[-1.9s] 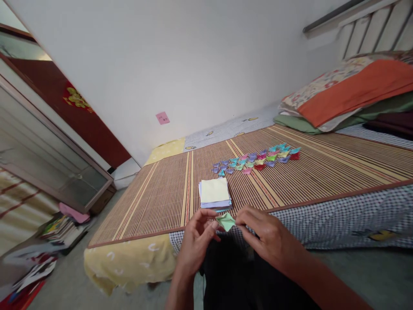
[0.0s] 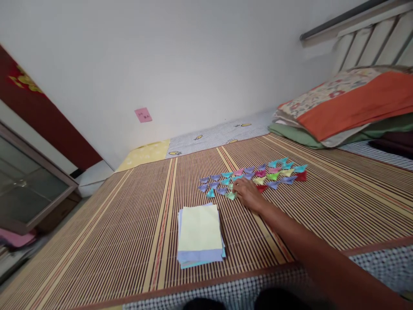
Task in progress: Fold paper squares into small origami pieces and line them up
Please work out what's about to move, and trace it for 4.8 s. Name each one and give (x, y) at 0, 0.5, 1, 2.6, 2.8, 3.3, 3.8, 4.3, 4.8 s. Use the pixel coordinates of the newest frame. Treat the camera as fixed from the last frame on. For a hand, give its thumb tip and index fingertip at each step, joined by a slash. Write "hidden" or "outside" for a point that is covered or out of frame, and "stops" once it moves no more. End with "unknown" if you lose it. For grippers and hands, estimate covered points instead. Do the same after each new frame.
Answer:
pale yellow paper square: (200, 228) (200, 228) (200, 228) outside outside outside outside outside outside
right hand: (232, 192)/(230, 185) (236, 194)/(235, 195) (212, 248)/(206, 239) (264, 303)/(265, 293) outside/(269, 299) outside outside outside outside/(273, 305)

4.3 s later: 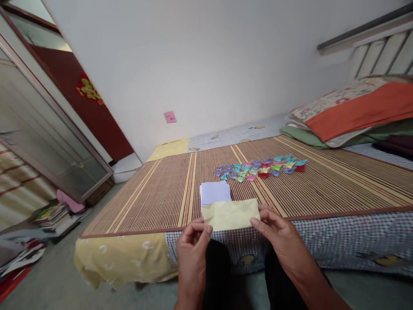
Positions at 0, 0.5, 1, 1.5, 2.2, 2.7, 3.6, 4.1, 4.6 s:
pale yellow paper square: (231, 215) (232, 221) (245, 245) (250, 261) (230, 236) (231, 240) (239, 245) (237, 246) (239, 254)
left hand: (213, 225)/(208, 233) (219, 226)/(214, 216) (224, 241)/(218, 242) (222, 238)/(233, 234) (220, 226)/(227, 230) (219, 227)/(222, 235) (222, 242)/(224, 231) (217, 248)/(225, 243) (235, 252)/(232, 258)
right hand: (250, 217)/(256, 226) (251, 220)/(255, 209) (256, 234)/(265, 231) (257, 235)/(267, 240) (238, 232)/(244, 242) (237, 235)/(242, 242) (250, 222)/(253, 224) (246, 223)/(247, 227) (238, 227)/(242, 232)

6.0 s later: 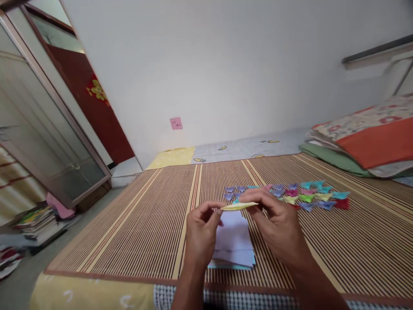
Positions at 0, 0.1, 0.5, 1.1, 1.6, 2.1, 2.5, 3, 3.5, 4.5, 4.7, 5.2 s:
pale yellow paper square: (239, 207) (238, 198) (223, 201) (227, 210) (235, 211) (231, 206) (233, 203) (232, 201) (228, 196) (216, 196) (220, 200) (216, 197)
left hand: (226, 209)/(226, 210) (226, 197)/(225, 194) (217, 194)/(219, 192) (218, 197)/(218, 199) (223, 200)/(223, 201) (223, 199)/(223, 210) (225, 205)/(220, 190) (226, 205)/(224, 196) (222, 202)/(220, 196) (218, 196)/(219, 199) (222, 199)/(223, 205) (214, 196)/(217, 204)
right hand: (245, 204)/(242, 208) (246, 198)/(243, 203) (240, 197)/(234, 195) (230, 202)/(231, 201) (239, 199)/(237, 206) (232, 198)/(234, 208) (238, 192)/(240, 202) (245, 185)/(236, 198) (237, 189)/(231, 197) (229, 200)/(226, 199) (229, 199)/(230, 203) (238, 201)/(231, 194)

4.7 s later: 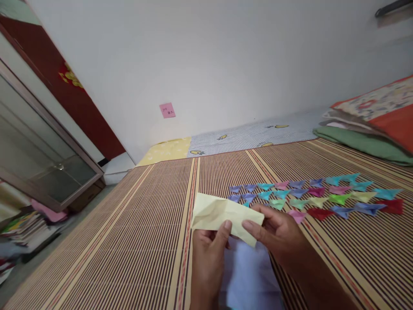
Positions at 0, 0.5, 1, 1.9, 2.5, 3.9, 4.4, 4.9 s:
pale yellow paper square: (226, 218) (221, 213) (222, 210) (219, 204) (235, 228) (234, 212) (231, 225) (244, 228)
left hand: (230, 218)/(232, 226) (216, 212)/(223, 223) (220, 212)/(226, 215) (225, 216)/(221, 213) (218, 221)/(220, 209) (237, 221)/(236, 224) (227, 219)/(232, 223) (234, 224)/(240, 236)
right hand: (242, 219)/(242, 223) (255, 220)/(242, 208) (245, 227)/(238, 228) (242, 218)/(238, 206) (249, 231)/(238, 232) (251, 212)/(247, 200) (255, 214)/(245, 216) (243, 225)/(241, 226)

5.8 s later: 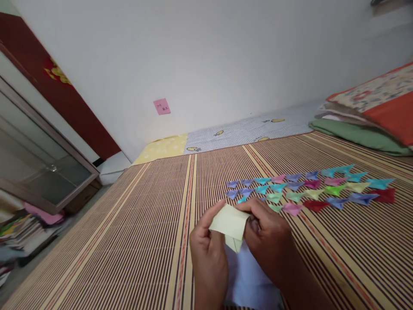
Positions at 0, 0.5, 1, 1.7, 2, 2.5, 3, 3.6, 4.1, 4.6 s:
pale yellow paper square: (230, 225) (222, 220) (235, 216) (238, 222) (245, 229) (251, 230) (232, 220) (233, 227) (239, 237) (219, 221)
left hand: (226, 220)/(224, 204) (218, 218)/(217, 204) (228, 219)/(217, 194) (229, 213)/(235, 225) (238, 222)/(247, 232) (239, 219)/(243, 237) (229, 216)/(229, 226) (231, 218)/(232, 225) (236, 222)/(237, 238) (214, 212)/(217, 215)
right hand: (246, 216)/(235, 214) (242, 210)/(236, 214) (241, 206)/(244, 205) (245, 211)/(240, 214) (243, 216)/(240, 218) (249, 202)/(255, 219) (246, 205)/(251, 219) (243, 210)/(243, 219) (240, 217)/(244, 227) (231, 226)/(240, 233)

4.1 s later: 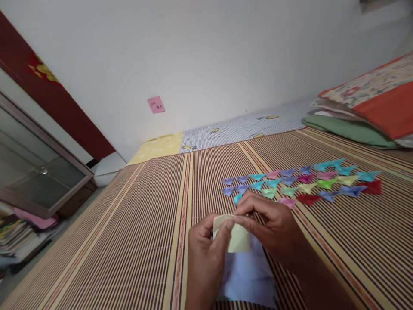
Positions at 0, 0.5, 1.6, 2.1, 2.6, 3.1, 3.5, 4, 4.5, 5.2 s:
pale yellow paper square: (234, 233) (214, 219) (216, 214) (227, 220) (238, 225) (241, 243) (223, 225) (223, 218) (223, 223) (223, 223)
left hand: (231, 219)/(232, 234) (209, 210)/(213, 212) (216, 210)/(216, 204) (231, 216)/(231, 219) (224, 215)/(231, 213) (225, 229)/(239, 226) (203, 211)/(220, 212) (222, 216)/(221, 213) (219, 213)/(217, 219) (221, 213)/(216, 222)
right hand: (234, 214)/(238, 223) (226, 223)/(235, 230) (236, 219)/(242, 228) (234, 212)/(240, 220) (236, 207)/(239, 218) (231, 217)/(228, 219) (233, 224)/(227, 217) (230, 209)/(234, 217) (227, 211)/(234, 220) (227, 209)/(234, 222)

